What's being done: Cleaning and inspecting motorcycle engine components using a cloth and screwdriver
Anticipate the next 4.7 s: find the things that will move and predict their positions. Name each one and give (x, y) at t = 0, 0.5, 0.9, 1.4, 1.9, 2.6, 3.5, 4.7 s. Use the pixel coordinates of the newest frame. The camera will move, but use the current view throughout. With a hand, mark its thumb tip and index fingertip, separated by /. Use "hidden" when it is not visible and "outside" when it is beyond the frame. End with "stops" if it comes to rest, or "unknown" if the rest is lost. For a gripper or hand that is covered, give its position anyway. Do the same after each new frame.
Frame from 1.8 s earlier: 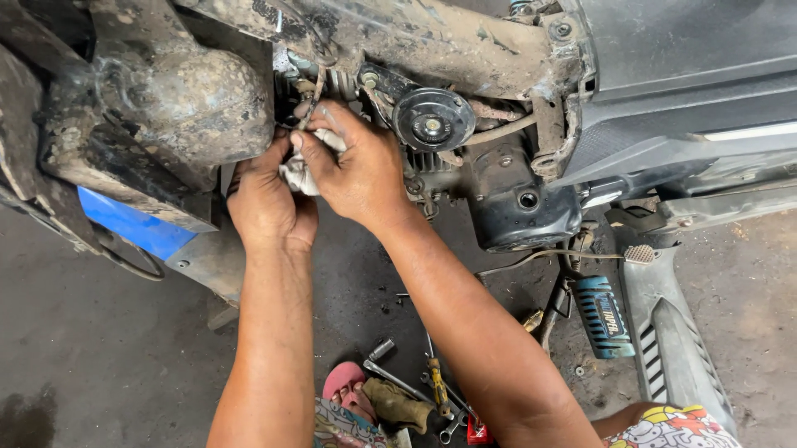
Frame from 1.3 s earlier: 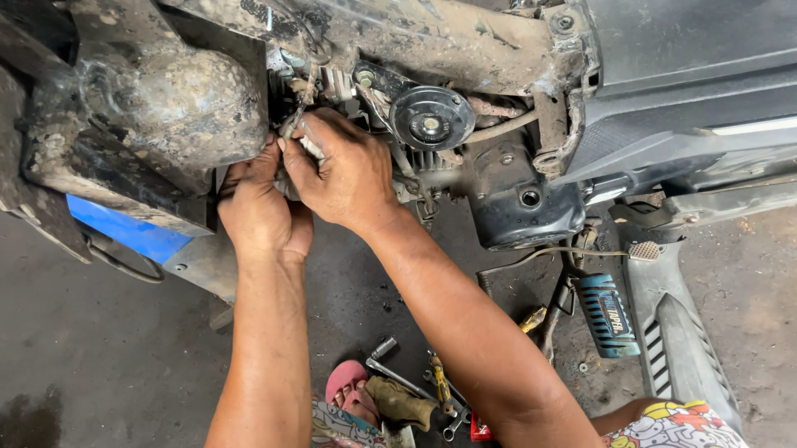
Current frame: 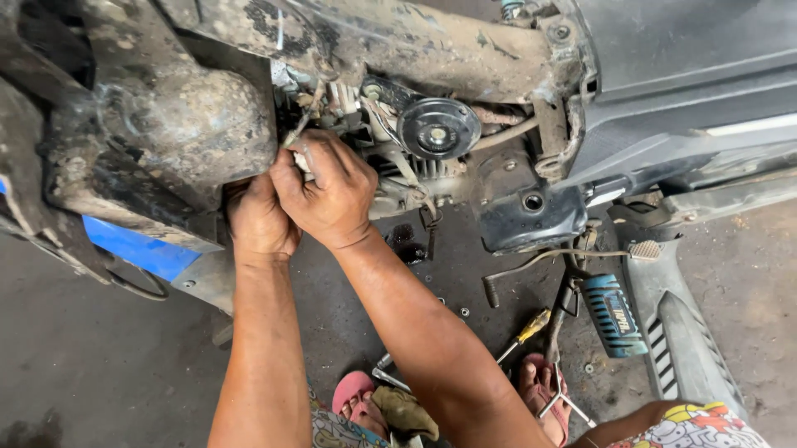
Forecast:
white cloth rag: (301, 164) (305, 157) (308, 147) (302, 180) (306, 181) (306, 184) (290, 167) hidden
left hand: (275, 145)/(277, 150) (280, 142)/(277, 131) (281, 146)/(278, 134) (285, 138)/(278, 130) (285, 143)/(286, 134) (280, 144)/(279, 133) (286, 138)/(276, 129) (291, 144)/(280, 136)
right hand: (285, 142)/(288, 145) (284, 134)/(290, 141) (280, 152)/(290, 159) (309, 147)/(306, 142) (313, 160)/(325, 92) (311, 160)/(312, 156) (281, 133)/(299, 129) (293, 143)/(289, 137)

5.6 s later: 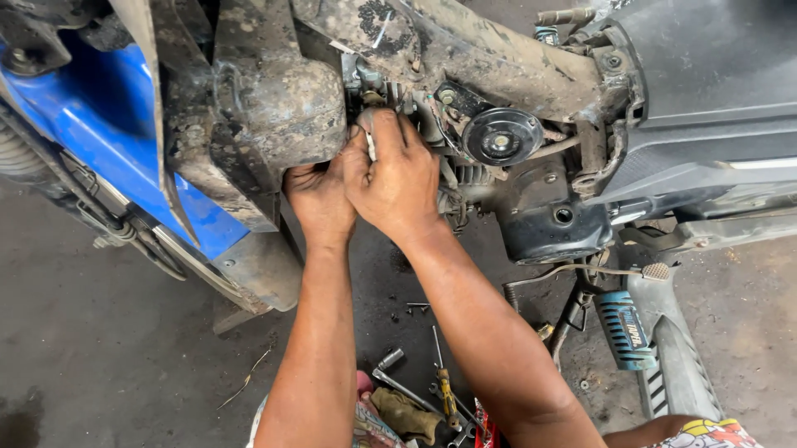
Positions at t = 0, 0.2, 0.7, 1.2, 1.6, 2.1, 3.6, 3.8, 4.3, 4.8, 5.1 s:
white cloth rag: (371, 148) (374, 151) (374, 152) (377, 157) (372, 148) (378, 147) (369, 153) (370, 140) (370, 130) (369, 107) (367, 131)
left hand: (363, 134)/(352, 132) (365, 139)/(352, 137) (348, 152)/(349, 138) (369, 136)/(352, 136) (371, 136)/(356, 133) (373, 152)/(353, 144) (345, 143)/(334, 143) (360, 130)/(339, 126) (349, 138)/(331, 126) (360, 131)/(341, 124) (350, 130)/(328, 121)
right hand: (360, 134)/(364, 123) (363, 138)/(365, 130) (363, 138)/(368, 131) (367, 142)/(372, 137) (359, 135)/(368, 128) (370, 135)/(376, 128) (358, 146)/(358, 127) (370, 142)/(362, 125) (361, 121)/(356, 112) (367, 101)/(369, 91) (382, 113)/(383, 83)

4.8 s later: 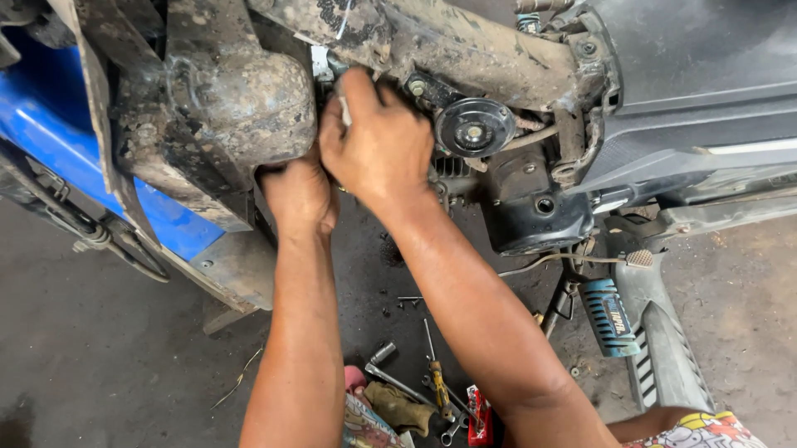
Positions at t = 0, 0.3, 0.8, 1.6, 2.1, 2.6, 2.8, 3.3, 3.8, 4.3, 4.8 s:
white cloth rag: (344, 112) (338, 138) (342, 188) (344, 182) (357, 198) (355, 202) (347, 207) (344, 223) (343, 214) (339, 207) (369, 262)
left hand: (337, 136)/(319, 129) (328, 135)/(305, 126) (346, 117)/(314, 109) (336, 141)/(331, 154) (350, 116)/(332, 116) (345, 112)/(321, 114) (340, 121)/(312, 106) (345, 117)/(349, 144) (340, 130)/(328, 116) (344, 132)/(327, 125) (352, 112)/(314, 109)
right hand: (341, 106)/(343, 97) (356, 119)/(355, 88) (365, 116)/(363, 99) (372, 110)/(368, 99) (367, 123)/(361, 112) (358, 122)/(358, 120) (354, 121)/(359, 113) (349, 128)/(350, 123) (349, 129)/(335, 130) (336, 121)/(342, 122) (367, 192)/(365, 183)

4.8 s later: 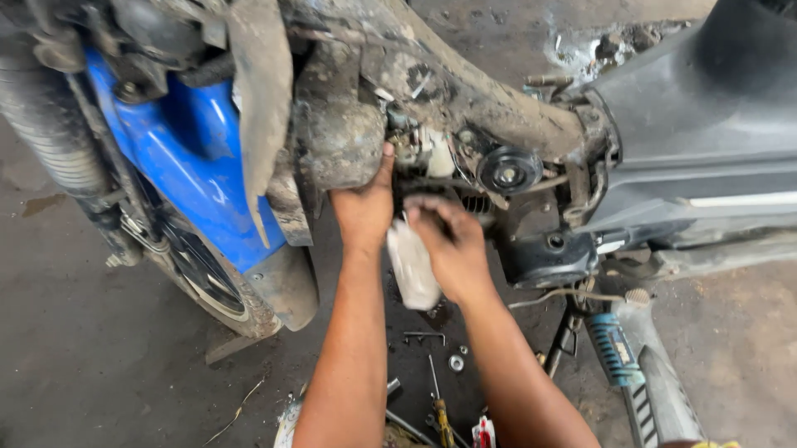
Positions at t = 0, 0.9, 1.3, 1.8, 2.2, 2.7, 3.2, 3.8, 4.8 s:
white cloth rag: (412, 264) (502, 426) stops
screwdriver with worn yellow handle: (440, 403) (440, 403) (440, 403) (444, 367) (465, 297) (442, 230) (449, 230) (457, 253) (420, 393)
left hand: (396, 144)/(359, 141) (395, 148)/(380, 138) (379, 172)/(369, 166) (378, 182)/(378, 175) (381, 171)/(398, 194) (358, 203)/(369, 212) (402, 199)/(391, 216) (394, 196)/(413, 200) (399, 241)/(383, 252)
right hand: (409, 207)/(406, 202) (446, 337)/(452, 328) (429, 405)/(450, 390) (431, 369)/(435, 358) (443, 303)/(455, 282) (422, 219)/(422, 204) (430, 215)/(433, 203) (437, 231)/(437, 225) (437, 407)/(422, 388)

